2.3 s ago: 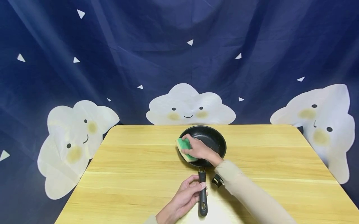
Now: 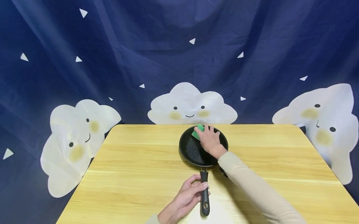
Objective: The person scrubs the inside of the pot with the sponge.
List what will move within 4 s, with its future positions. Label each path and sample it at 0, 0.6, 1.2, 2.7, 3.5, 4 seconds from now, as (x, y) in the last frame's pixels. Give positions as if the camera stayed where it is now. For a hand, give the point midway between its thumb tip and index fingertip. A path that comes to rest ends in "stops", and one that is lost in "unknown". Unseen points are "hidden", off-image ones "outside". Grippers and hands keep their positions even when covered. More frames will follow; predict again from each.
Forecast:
green and yellow sponge: (200, 133) (204, 135) (206, 140) (202, 157) (196, 156) (193, 153)
right hand: (197, 136) (202, 137) (204, 142) (198, 158) (191, 156) (186, 150)

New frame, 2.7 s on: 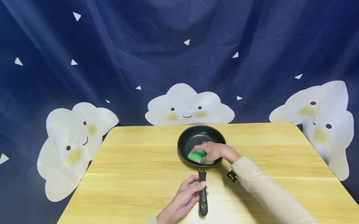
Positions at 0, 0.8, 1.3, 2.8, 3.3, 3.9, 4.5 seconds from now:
green and yellow sponge: (200, 157) (194, 156) (190, 153) (192, 141) (196, 137) (203, 139) (206, 144)
right hand: (196, 158) (188, 156) (184, 150) (188, 139) (192, 139) (200, 140) (204, 146)

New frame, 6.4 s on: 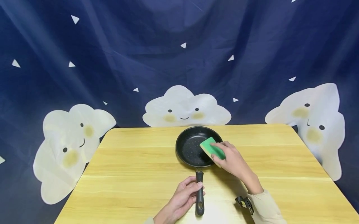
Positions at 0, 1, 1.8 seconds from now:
green and yellow sponge: (213, 149) (234, 142) (251, 146)
right hand: (211, 150) (233, 142) (250, 145)

